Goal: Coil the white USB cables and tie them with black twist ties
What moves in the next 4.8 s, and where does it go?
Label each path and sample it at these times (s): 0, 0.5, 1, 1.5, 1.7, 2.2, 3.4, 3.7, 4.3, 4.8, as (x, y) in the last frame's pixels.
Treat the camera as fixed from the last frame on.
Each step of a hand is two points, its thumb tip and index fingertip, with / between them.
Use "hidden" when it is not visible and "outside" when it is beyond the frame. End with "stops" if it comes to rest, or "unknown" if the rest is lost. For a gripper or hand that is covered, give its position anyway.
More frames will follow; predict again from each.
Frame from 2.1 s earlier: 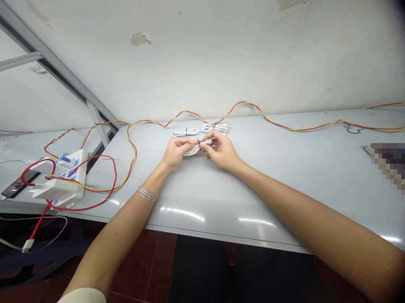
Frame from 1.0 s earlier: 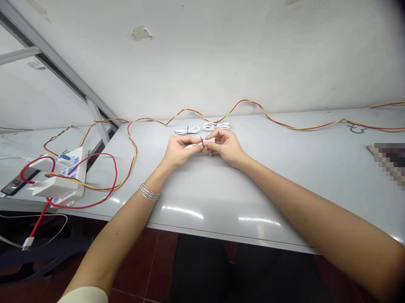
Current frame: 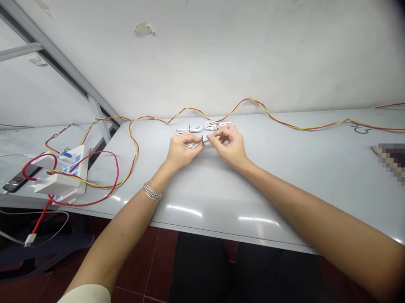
coiled white USB cable with black tie: (202, 141) (201, 142) (202, 141) (200, 142) (202, 143) (200, 145) (202, 142) (203, 142) (198, 139) (190, 134)
left hand: (203, 144)/(203, 146) (203, 144)/(204, 143) (206, 144)/(204, 142) (204, 144)/(204, 143) (204, 144)/(205, 142) (202, 148)/(202, 146) (200, 145)/(201, 145) (201, 145)/(202, 145) (199, 142)/(199, 140) (191, 138)/(193, 134)
right hand: (206, 137)/(211, 142) (201, 144)/(204, 148) (204, 145)/(207, 148) (202, 143)/(204, 138) (203, 142)/(204, 140) (211, 144)/(199, 145) (203, 146)/(204, 146) (206, 147)/(204, 145) (206, 143)/(204, 139) (211, 140)/(210, 131)

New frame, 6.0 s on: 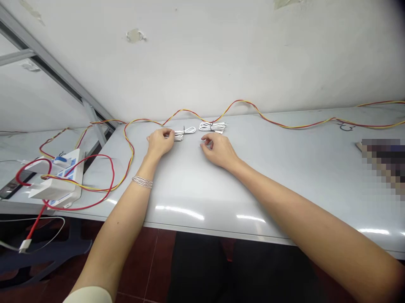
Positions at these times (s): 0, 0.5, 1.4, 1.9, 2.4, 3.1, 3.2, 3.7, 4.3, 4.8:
coiled white USB cable with black tie: (184, 130) (179, 128) (202, 138) (203, 139) (202, 140) (201, 142) (201, 142) (198, 140) stops
left hand: (173, 133)/(174, 134) (166, 124)/(167, 127) (171, 137)/(171, 132) (171, 138)/(171, 135) (172, 131)/(171, 127) (200, 146)/(197, 144) (199, 145)/(196, 145) (199, 149)/(199, 140) (200, 150)/(197, 141) (199, 147)/(200, 145)
right hand: (203, 145)/(201, 140) (203, 144)/(201, 139) (200, 143)/(201, 141) (200, 143)/(202, 142) (200, 144)/(200, 140) (198, 146)/(201, 136) (200, 146)/(201, 134) (202, 137)/(201, 143) (201, 145)/(199, 145) (205, 142)/(201, 143)

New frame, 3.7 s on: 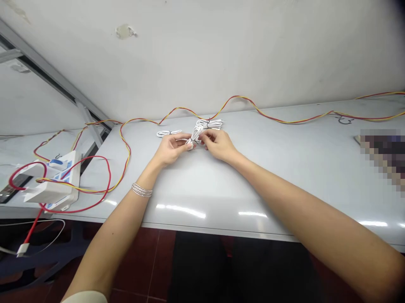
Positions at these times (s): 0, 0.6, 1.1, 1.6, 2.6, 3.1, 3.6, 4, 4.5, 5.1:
left hand: (196, 147)/(196, 138) (197, 148)/(194, 139) (196, 145)/(197, 143) (196, 142)/(192, 133) (191, 138)/(197, 140) (195, 140)/(193, 141) (193, 138)/(190, 142) (199, 143)/(196, 139) stops
right hand: (199, 135)/(198, 141) (197, 142)/(196, 143) (201, 139)/(198, 141) (191, 147)/(189, 143) (194, 140)/(195, 146) (195, 143)/(196, 145) (193, 141)/(200, 132) (195, 144)/(188, 140) (197, 133)/(197, 141) (197, 139)/(197, 140)

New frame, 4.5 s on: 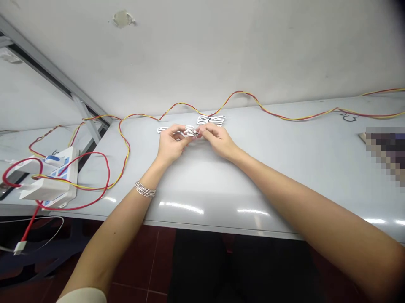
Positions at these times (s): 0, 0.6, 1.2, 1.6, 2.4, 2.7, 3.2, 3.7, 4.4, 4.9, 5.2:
coiled white USB cable with black tie: (191, 133) (193, 130) (193, 136) (193, 138) (190, 132) (192, 133) (195, 131) (195, 131) (198, 141) (197, 132) (196, 136)
left hand: (197, 138)/(191, 133) (200, 138)/(191, 139) (193, 138)/(193, 135) (190, 138)/(195, 141) (197, 137)/(194, 128) (198, 137)/(190, 125) (192, 134)/(189, 134) (192, 132)/(189, 136) (193, 141)/(192, 145) (196, 137)/(190, 132) (200, 142)/(195, 136)
right hand: (199, 129)/(199, 137) (199, 135)/(199, 137) (198, 136)/(197, 142) (198, 142)/(199, 146) (196, 134)/(202, 130) (194, 140)/(191, 141) (195, 137)/(195, 141) (196, 137)/(196, 142) (205, 137)/(197, 133) (197, 137)/(190, 135) (196, 142)/(188, 136)

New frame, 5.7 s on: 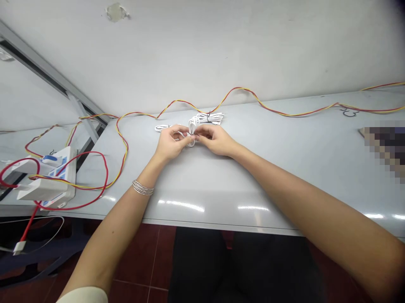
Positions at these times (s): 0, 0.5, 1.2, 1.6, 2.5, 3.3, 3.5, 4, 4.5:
left hand: (198, 138)/(191, 135) (201, 139)/(190, 136) (190, 133)/(186, 137) (192, 133)/(187, 129) (198, 136)/(191, 132) (196, 135)/(191, 135) (196, 133)/(191, 137) (195, 134)/(191, 137) (190, 134)/(189, 134)
right hand: (194, 138)/(192, 138) (196, 135)/(197, 138) (197, 134)/(192, 137) (197, 134)/(192, 135) (192, 139)/(195, 140) (191, 135)/(202, 133) (192, 136)/(201, 133) (191, 137)/(201, 133) (192, 134)/(199, 136)

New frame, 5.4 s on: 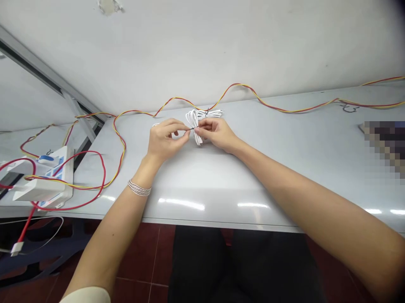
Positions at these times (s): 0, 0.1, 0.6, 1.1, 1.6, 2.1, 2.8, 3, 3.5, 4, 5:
coiled white USB cable with black tie: (195, 128) (194, 127) (196, 128) (187, 125) (191, 129) (191, 125) (189, 130) (190, 127) (195, 128) stops
left hand: (190, 133)/(189, 132) (191, 132)/(189, 131) (195, 134)/(191, 132) (192, 133)/(185, 129) (191, 134)/(187, 128) (196, 135)/(186, 130) (192, 130)/(191, 134) (195, 130)/(193, 131) (196, 130)/(186, 125) (190, 129)/(193, 128) (191, 133)/(192, 133)
right hand: (191, 132)/(197, 131) (192, 132)/(198, 130) (193, 129)/(193, 130) (193, 124)/(197, 133) (192, 128)/(196, 138) (192, 129)/(196, 132) (195, 124)/(190, 127) (192, 127)/(191, 120) (191, 129)/(191, 132) (192, 127)/(194, 130) (196, 132)/(194, 125)

